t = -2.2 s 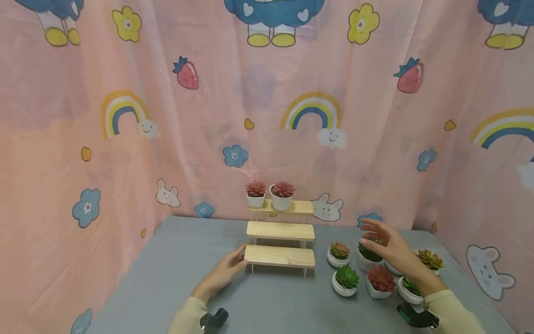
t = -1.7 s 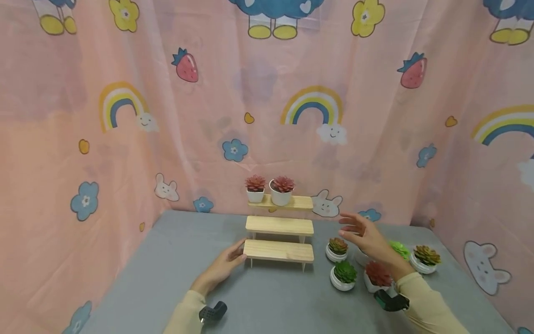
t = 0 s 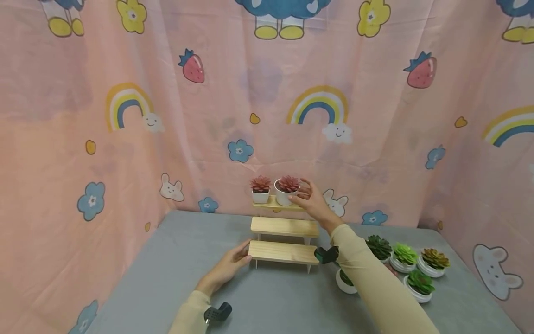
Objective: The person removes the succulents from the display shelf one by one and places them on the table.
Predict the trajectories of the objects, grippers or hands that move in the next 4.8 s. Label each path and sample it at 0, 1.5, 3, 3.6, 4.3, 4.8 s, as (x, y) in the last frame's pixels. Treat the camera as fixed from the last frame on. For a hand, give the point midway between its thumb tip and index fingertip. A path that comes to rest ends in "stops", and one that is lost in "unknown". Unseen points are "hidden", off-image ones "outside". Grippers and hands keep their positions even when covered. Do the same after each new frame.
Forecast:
red succulent in large round white pot: (286, 190) (292, 192) (338, 209) (388, 232) (433, 252) (451, 265)
right hand: (303, 186) (301, 187) (345, 204) (395, 225) (439, 245) (457, 253)

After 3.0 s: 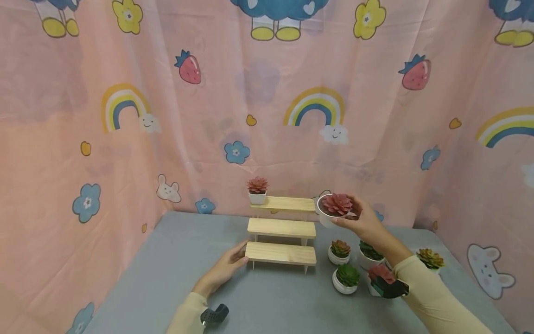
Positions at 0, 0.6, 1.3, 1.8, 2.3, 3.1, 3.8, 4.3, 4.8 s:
red succulent in large round white pot: (335, 210) (383, 232) (428, 251) (445, 264) (455, 278) (449, 288) stops
right hand: (342, 205) (390, 226) (434, 245) (451, 252) (465, 270) (465, 284) (462, 285) (469, 276) (470, 247)

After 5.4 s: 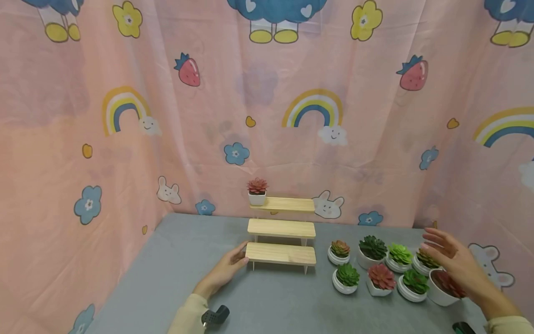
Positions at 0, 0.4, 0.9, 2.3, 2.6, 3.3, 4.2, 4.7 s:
red succulent in small angular white pot: (257, 192) (257, 192) (257, 192) (257, 192) (257, 192) (263, 194) (290, 201) (299, 211)
right hand: (426, 234) (397, 223) (361, 211) (276, 186) (272, 185) (270, 193) (300, 200) (308, 209)

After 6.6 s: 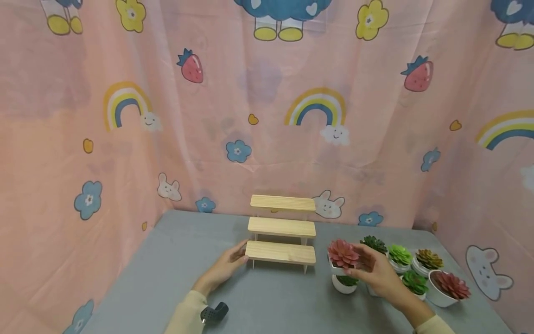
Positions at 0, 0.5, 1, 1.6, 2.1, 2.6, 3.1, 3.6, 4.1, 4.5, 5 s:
red succulent in small angular white pot: (342, 257) (347, 271) (350, 282) (354, 299) (356, 306) stops
right hand: (350, 254) (356, 267) (359, 279) (365, 294) (367, 301) (365, 302) (366, 302) (365, 300) (366, 294) (366, 283) (360, 265)

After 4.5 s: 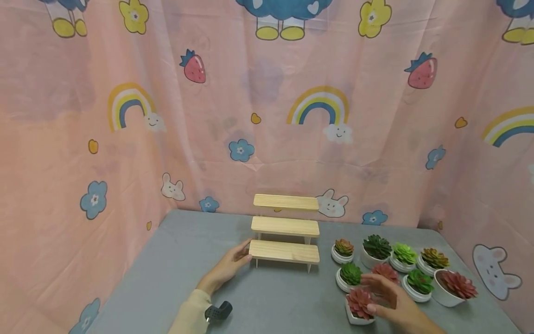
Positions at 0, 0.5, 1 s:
right hand: (370, 282) (364, 264) (348, 247)

